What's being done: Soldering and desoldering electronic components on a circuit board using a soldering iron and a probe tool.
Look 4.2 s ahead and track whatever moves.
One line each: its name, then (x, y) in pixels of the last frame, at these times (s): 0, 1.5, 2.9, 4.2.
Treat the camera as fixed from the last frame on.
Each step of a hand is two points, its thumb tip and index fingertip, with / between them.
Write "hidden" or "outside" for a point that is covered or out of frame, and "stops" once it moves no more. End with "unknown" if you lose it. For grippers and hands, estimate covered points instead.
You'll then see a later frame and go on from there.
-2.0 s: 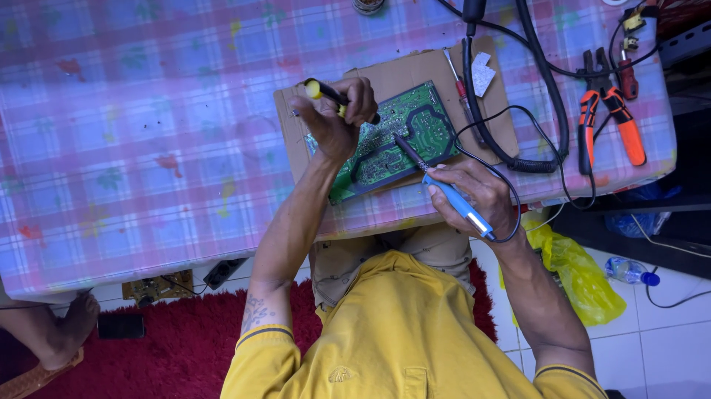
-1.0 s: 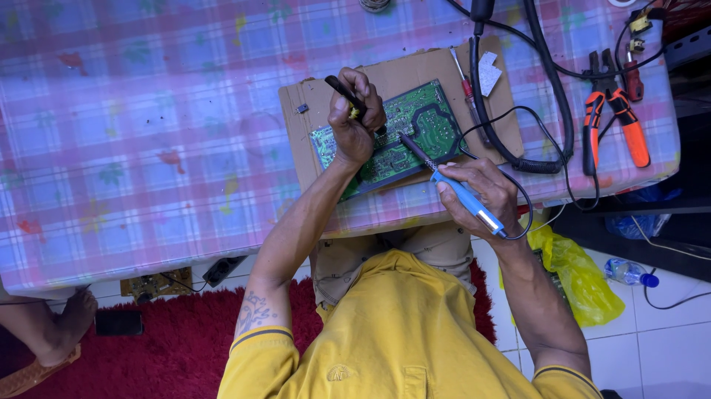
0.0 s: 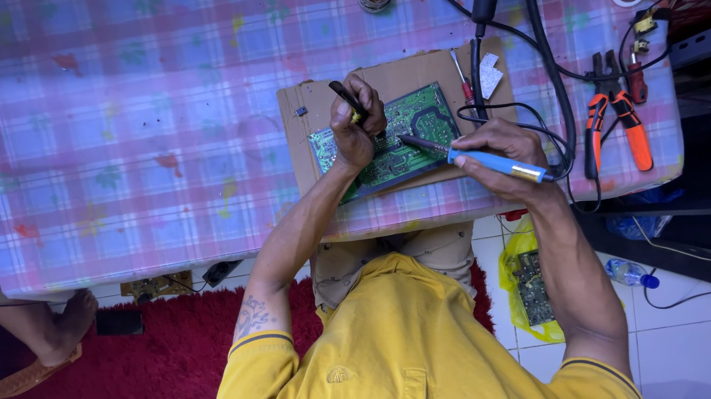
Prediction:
blue soldering iron: (467, 157) (466, 156) (452, 222) (441, 206)
left hand: (345, 103)/(366, 103) (359, 97)/(380, 96) (387, 149)/(371, 121) (383, 144)/(362, 112)
right hand: (456, 158)/(454, 145) (453, 157)/(449, 141) (445, 223)/(451, 208) (430, 208)/(431, 194)

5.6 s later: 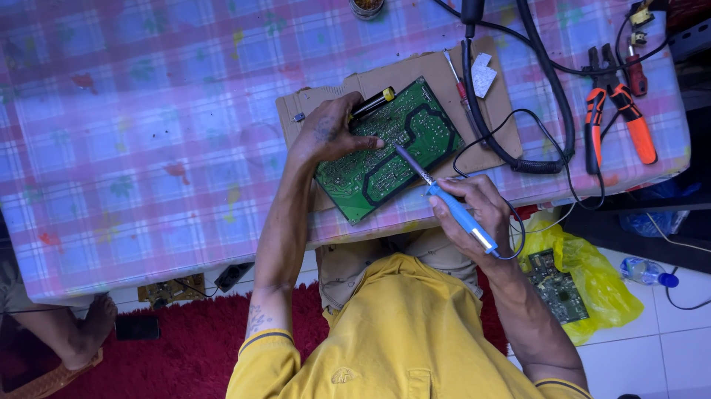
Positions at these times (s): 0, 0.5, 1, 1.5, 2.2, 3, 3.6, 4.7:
blue soldering iron: (443, 198) (437, 182) (439, 181) (437, 182) (485, 216) (520, 221) (507, 222) (453, 180)
black and yellow desoldering pump: (354, 112) (342, 94) (347, 107) (363, 97) (376, 127) (333, 101) (321, 91) (321, 91)
left hand: (380, 145)/(358, 116) (367, 109)/(352, 101) (318, 105)/(359, 124) (355, 88)/(373, 78) (363, 129)/(395, 112) (375, 130)/(362, 101) (386, 154)/(363, 119) (390, 152)/(363, 118)
right hand: (434, 199)/(439, 182) (426, 184)/(425, 163) (424, 182)/(425, 163) (424, 183)/(426, 164) (472, 214)/(476, 194) (518, 222)/(527, 207) (506, 222)/(510, 207) (442, 184)/(441, 169)

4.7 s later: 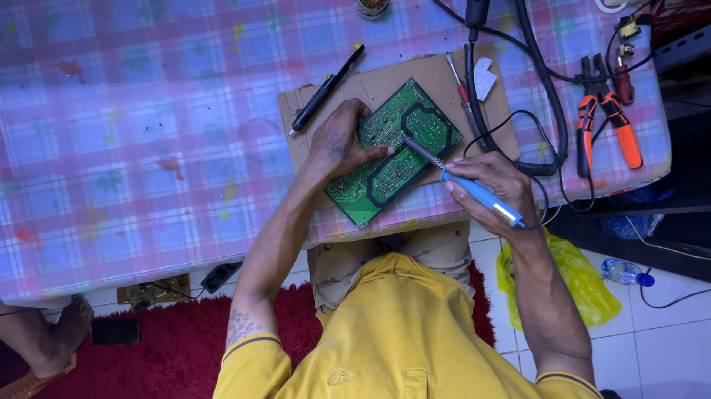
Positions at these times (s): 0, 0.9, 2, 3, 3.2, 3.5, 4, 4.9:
blue soldering iron: (459, 181) (466, 172) (462, 170) (458, 171) (458, 171) (457, 171) (520, 207) (465, 214)
black and yellow desoldering pump: (327, 90) (327, 90) (334, 71) (368, 91) (377, 96) (378, 96) (392, 129) (363, 115)
left hand: (394, 152)/(367, 119) (393, 151)/(368, 117) (332, 76)/(318, 66) (358, 79)/(378, 90) (365, 84)/(387, 91) (366, 84)/(388, 93) (372, 124)/(407, 125) (386, 136)/(372, 119)
right hand: (448, 184)/(447, 169) (456, 176)/(454, 164) (448, 171)/(445, 151) (446, 174)/(442, 154) (445, 174)/(443, 155) (446, 175)/(442, 155) (502, 209)/(506, 191) (457, 214)/(466, 200)

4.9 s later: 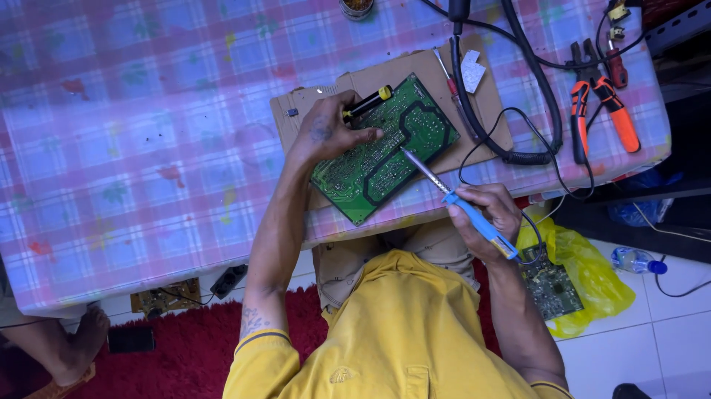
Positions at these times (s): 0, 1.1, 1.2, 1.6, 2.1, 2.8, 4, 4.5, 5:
blue soldering iron: (459, 205) (442, 181) (442, 178) (446, 173) (447, 171) (436, 171) (437, 164) (435, 166) (522, 194)
black and yellow desoldering pump: (351, 112) (349, 110) (348, 110) (349, 108) (348, 109) (348, 108) (362, 89) (364, 93) (363, 125)
left hand: (377, 132)/(362, 116) (376, 128)/(357, 113) (376, 127)/(357, 113) (376, 127)/(356, 114) (377, 127)/(356, 114) (377, 125)/(357, 112) (355, 78)/(374, 84) (355, 82)/(374, 85) (344, 133)/(380, 118)
right hand: (451, 205)/(459, 191) (433, 184)/(435, 166) (434, 183)/(436, 164) (437, 178)/(438, 161) (439, 175)/(439, 160) (427, 173)/(425, 156) (425, 165)/(425, 148) (424, 168)/(424, 151) (510, 191)/(523, 179)

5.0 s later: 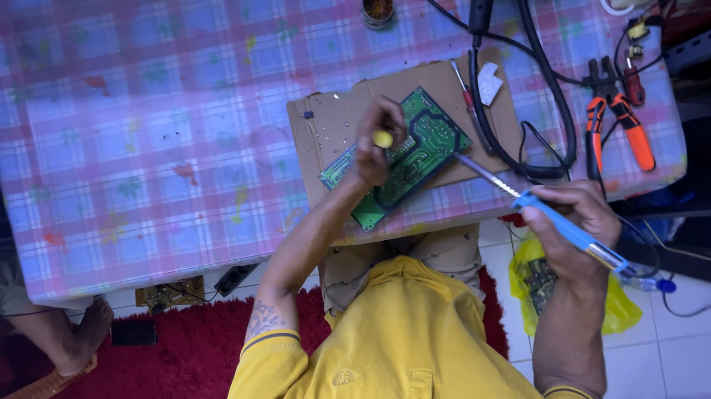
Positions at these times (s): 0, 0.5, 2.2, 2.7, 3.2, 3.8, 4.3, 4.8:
green and brown circuit board: (394, 158) (394, 158) (391, 146) (449, 143) (471, 134) (457, 149) (325, 144) (349, 153)
blue soldering iron: (537, 209) (567, 213) hidden hidden hidden outside hidden hidden
black and yellow desoldering pump: (384, 135) (338, 108) (360, 109) stops
left hand: (364, 142)/(398, 128) (348, 109)/(342, 86) (416, 195)/(354, 113) (467, 198)/(414, 115) (475, 192)/(431, 115) (468, 207)/(405, 128) (311, 195)/(344, 91) (308, 178)/(383, 112)
right hand: (525, 206)/(539, 194) (584, 215)/(587, 207) unknown

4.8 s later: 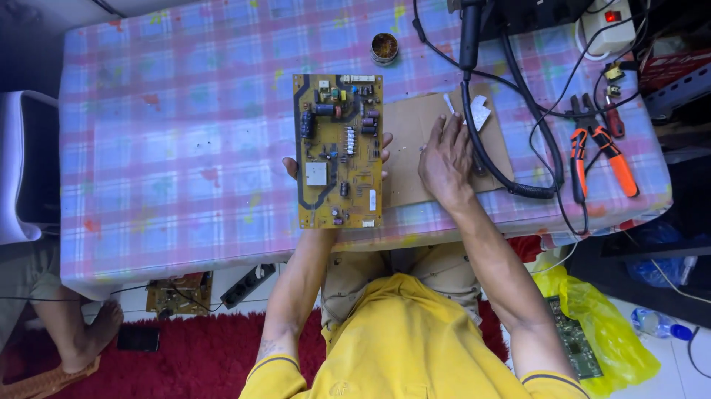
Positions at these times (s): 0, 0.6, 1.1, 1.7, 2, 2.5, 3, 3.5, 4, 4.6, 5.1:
green and brown circuit board: (339, 152) (338, 147) (387, 135) (401, 148) (368, 165) (365, 164) (366, 162) (366, 161) stops
red and black screwdriver: (458, 124) (438, 143) (435, 172) (413, 195) (414, 195) (409, 195) (405, 195) (399, 193) (414, 197) stops
left hand: (303, 166)/(368, 122) (316, 178)/(351, 120) (421, 186)/(335, 111) (403, 203)/(377, 117) (320, 172)/(403, 123) (321, 192)/(394, 128) (336, 205)/(390, 127) (347, 216)/(383, 127) (326, 196)/(391, 113) (334, 205)/(393, 117) (332, 199)/(386, 107)
right hand: (428, 151)/(442, 121) (441, 160)/(439, 138) (438, 183)/(437, 163) (414, 210)/(418, 186) (410, 209)/(410, 188) (412, 209)/(405, 189) (412, 208)/(403, 188) (401, 207)/(397, 187) (417, 209)/(414, 187) (414, 208)/(407, 188) (418, 214)/(410, 196)

